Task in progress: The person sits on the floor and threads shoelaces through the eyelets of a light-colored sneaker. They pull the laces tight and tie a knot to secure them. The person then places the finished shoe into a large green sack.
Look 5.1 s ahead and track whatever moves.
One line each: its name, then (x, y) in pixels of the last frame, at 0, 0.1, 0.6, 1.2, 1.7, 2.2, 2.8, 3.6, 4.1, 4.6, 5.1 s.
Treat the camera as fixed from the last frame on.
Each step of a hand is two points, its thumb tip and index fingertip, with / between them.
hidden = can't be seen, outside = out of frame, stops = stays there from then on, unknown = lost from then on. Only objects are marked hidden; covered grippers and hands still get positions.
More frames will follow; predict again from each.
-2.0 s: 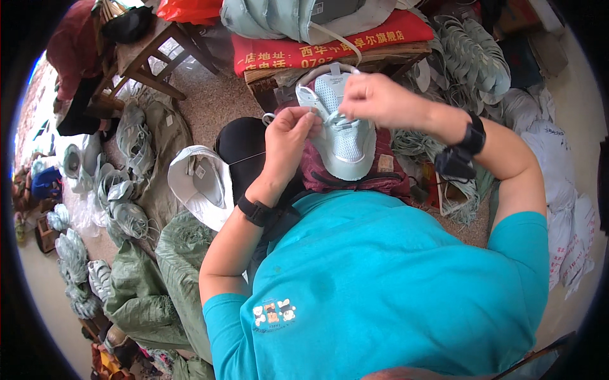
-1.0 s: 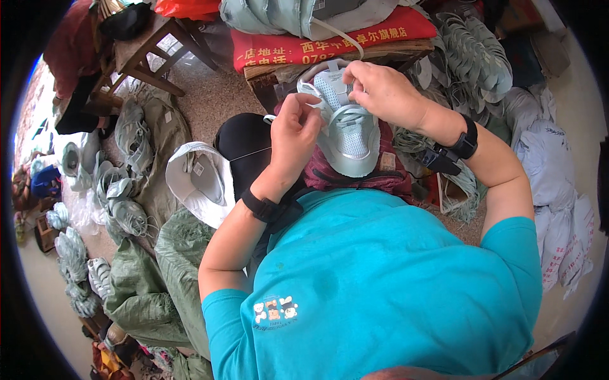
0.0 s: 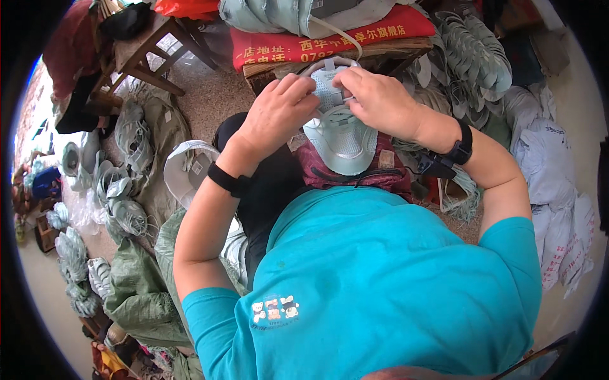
pale blue shoelace: (337, 114) (337, 113) (318, 118) (317, 110) (238, 85) (322, 80) (328, 81) (333, 92) (350, 103) (350, 110) (343, 117)
left hand: (313, 116)/(314, 105) (316, 115)/(311, 106) (296, 82)/(315, 93) (284, 103)/(290, 94) (322, 107)/(315, 94) (321, 107)/(320, 89) (330, 108)/(330, 90) (331, 105)/(330, 99) (317, 127)/(312, 121) (319, 113)/(311, 104) (314, 101)/(309, 93)
right hand: (349, 97)/(341, 82) (346, 95)/(339, 82) (330, 104)/(321, 90) (339, 103)/(326, 92) (250, 79)/(238, 64) (354, 100)/(350, 90) (361, 108)/(356, 99) (353, 104)/(356, 96) (441, 42)/(445, 44) (519, 69)/(519, 72) (368, 137)/(374, 127)

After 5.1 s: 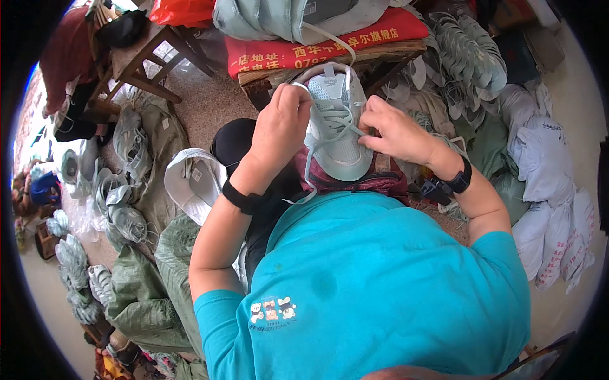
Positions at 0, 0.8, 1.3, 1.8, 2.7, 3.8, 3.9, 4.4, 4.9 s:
pale blue shoelace: (338, 122) (323, 123) (340, 110) (339, 109) (337, 111) (335, 113) (334, 113) (328, 116) (340, 112)
left hand: (308, 107)/(304, 99) (210, 113)/(212, 107) (163, 123)/(168, 127) (134, 138)/(140, 131) (313, 115)/(312, 123) (305, 113)/(308, 100) (302, 114)/(305, 101) (314, 97)/(308, 101) (338, 79)/(336, 77)
right hand: (363, 140)/(369, 130) (343, 118)/(334, 112) (420, 52)/(433, 69) (498, 60)/(491, 55) (377, 85)/(374, 88) (379, 88)/(373, 84) (365, 93)/(364, 93) (346, 101)/(344, 96) (368, 92)/(359, 80)

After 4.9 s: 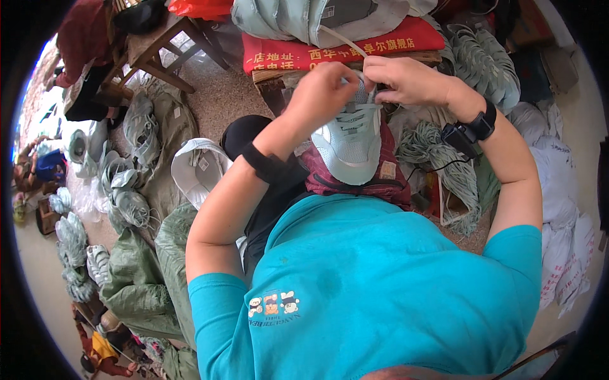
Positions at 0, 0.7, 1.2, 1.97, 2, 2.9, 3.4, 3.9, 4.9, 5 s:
pale blue sneaker upper: (349, 135) (354, 134) (347, 137) (347, 132) (347, 132) (348, 133) (348, 133) (346, 132) (359, 174) (359, 174)
pale blue sneaker upper: (199, 170) (199, 170) (199, 170) (199, 170) (199, 170) (199, 170) (199, 170) (199, 170) (290, 101) (331, 115)
left hand: (352, 85)/(350, 83) (359, 96)/(360, 89) (318, 35)/(334, 44) (299, 99)/(299, 101) (304, 101)/(304, 100) (317, 105)/(320, 92) (320, 107)/(315, 104) (296, 126)/(296, 119) (287, 157)/(268, 114) (287, 134)/(268, 100)
right hand: (381, 100)/(373, 88) (376, 96)/(371, 87) (336, 95)/(328, 97) (380, 94)/(378, 99) (379, 95)/(378, 99) (370, 101)/(374, 98) (375, 96)/(358, 84) (367, 101)/(376, 94) (307, 64)/(292, 62) (356, 69)/(336, 64)

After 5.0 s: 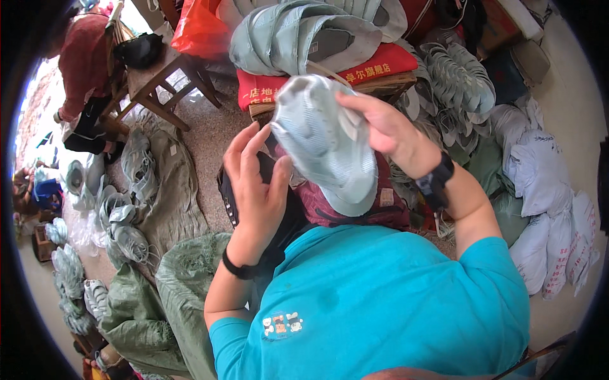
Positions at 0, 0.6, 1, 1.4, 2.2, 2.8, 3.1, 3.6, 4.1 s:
pale blue sneaker upper: (322, 138) (356, 165) (342, 151) (343, 150) (364, 141) (364, 141) (364, 141) (347, 149) (342, 149)
pale blue shoelace: hidden hidden hidden hidden (388, 176) (417, 141) (353, 166) (352, 149) (353, 151)
left hand: (284, 159)/(266, 128) (348, 145)/(325, 110) (328, 135)/(306, 108) (324, 135)/(298, 109) (388, 191)/(391, 169) (332, 167)/(338, 176) (350, 174)/(346, 184) (334, 163)/(335, 151) (336, 166)/(339, 149)
right hand: (339, 96)/(321, 94) (353, 114)/(355, 93) (361, 153)/(358, 134) (421, 178)/(422, 174) (399, 177)/(397, 176) (478, 126)/(481, 123) (358, 168)/(346, 157) (362, 151)/(361, 147) (353, 154)/(355, 149)

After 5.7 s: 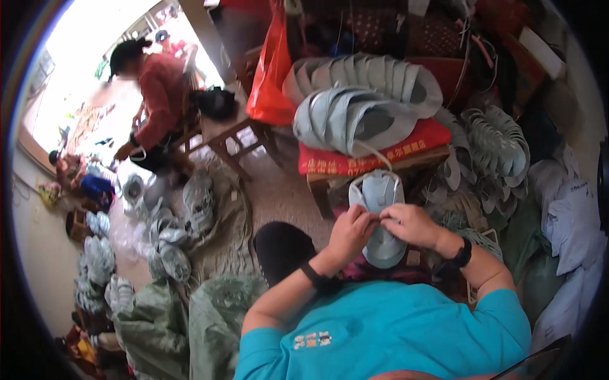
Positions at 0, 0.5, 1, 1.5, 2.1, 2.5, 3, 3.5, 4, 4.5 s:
pale blue shoelace: (381, 218) (325, 215) (374, 217) (394, 220) (388, 218) (384, 218) (385, 218) (393, 215) (399, 220) (399, 221)
left hand: (375, 227)/(375, 220) (220, 222)/(217, 218) (231, 214)/(236, 209) (361, 222)/(363, 225) (367, 220)/(361, 222) (366, 226)/(370, 209) (370, 219)/(364, 216) (390, 202)/(387, 207) (380, 201)/(379, 199) (384, 208)/(385, 204)
right hand: (384, 224)/(384, 218) (401, 221)/(402, 217) (444, 229)/(444, 228) (495, 250)/(494, 246) (417, 209)/(412, 207) (400, 219)/(400, 220) (399, 220)/(397, 222) (395, 215)/(403, 218) (402, 215)/(395, 201) (393, 214)/(398, 209)

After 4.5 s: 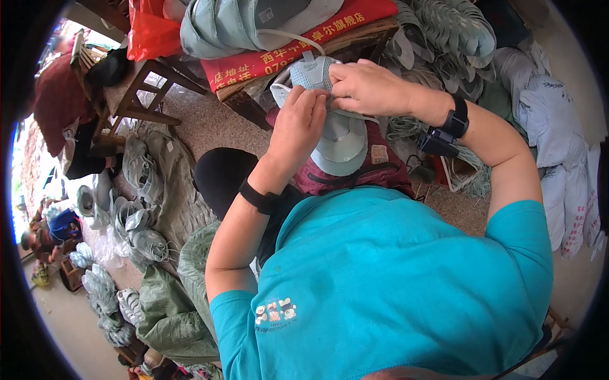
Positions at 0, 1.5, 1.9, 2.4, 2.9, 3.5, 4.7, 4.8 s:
pale blue sneaker upper: (333, 118) (332, 119) (331, 123) (326, 118) (320, 126) (319, 120) (323, 116) (324, 116)
pale blue shoelace: (349, 114) (329, 120) (318, 109) (305, 80) (334, 122) (271, 77) (309, 108) (312, 109)
left hand: (325, 102)/(325, 96) (310, 94)/(307, 63) (306, 99)/(281, 60) (306, 91)/(316, 73) (342, 212)/(336, 236) (160, 69)/(192, 67) (273, 112)/(277, 111) (283, 112)/(288, 111)
right hand: (339, 108)/(345, 100) (320, 86)/(316, 85) (311, 89)/(304, 90) (240, 11)/(245, 19) outside (290, 54)/(283, 66) (350, 87)/(346, 87) (347, 91)/(345, 93)

